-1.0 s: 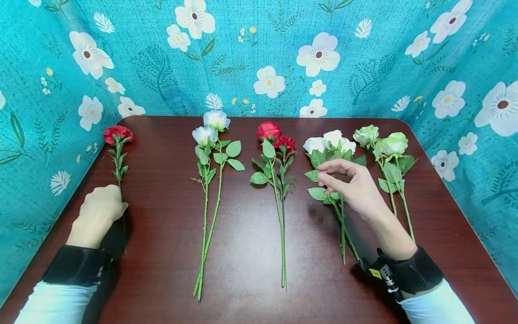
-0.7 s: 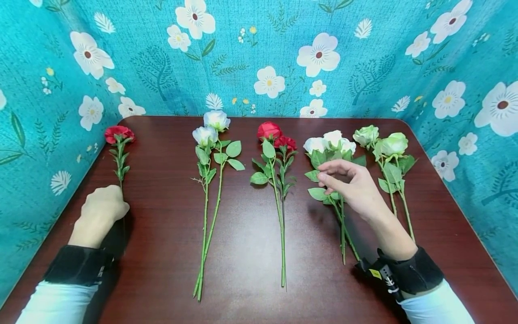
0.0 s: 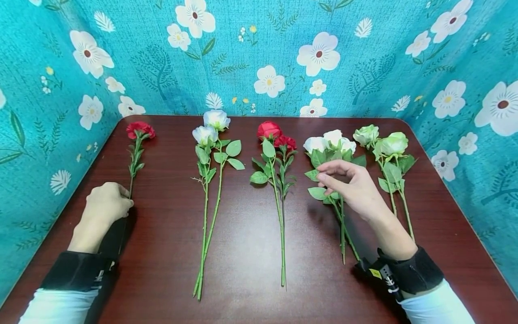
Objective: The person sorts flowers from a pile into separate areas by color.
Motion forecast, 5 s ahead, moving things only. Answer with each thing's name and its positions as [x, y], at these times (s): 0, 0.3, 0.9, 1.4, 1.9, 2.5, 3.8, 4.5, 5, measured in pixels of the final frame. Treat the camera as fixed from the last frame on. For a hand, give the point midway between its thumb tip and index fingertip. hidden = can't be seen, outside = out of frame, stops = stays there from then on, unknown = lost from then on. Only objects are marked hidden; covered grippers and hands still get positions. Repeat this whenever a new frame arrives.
red carnation: [134, 169] [137, 168] [151, 152] [172, 135] [203, 119] [244, 118] [292, 136] [287, 140] [283, 146]
left hand: [124, 200] [129, 197] [141, 188] [164, 177] [195, 170] [232, 171] [273, 198] [276, 205] [277, 207]
right hand: [312, 173] [310, 174] [307, 176] [302, 175] [293, 174] [289, 171] [279, 174] [278, 178] [276, 182]

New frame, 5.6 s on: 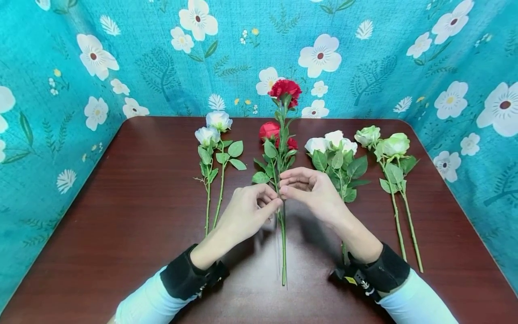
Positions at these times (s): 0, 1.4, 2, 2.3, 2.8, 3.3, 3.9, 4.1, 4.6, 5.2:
red carnation: [281, 151] [272, 176] [270, 178] [269, 179] [263, 182] stops
left hand: [273, 202] [265, 208] [266, 209] [265, 206] [263, 204] [260, 201] [263, 201] [263, 203] [230, 189] [207, 201]
right hand: [275, 183] [279, 196] [269, 223] [268, 221] [270, 219] [270, 220] [269, 228] [268, 229] [276, 218] [284, 213]

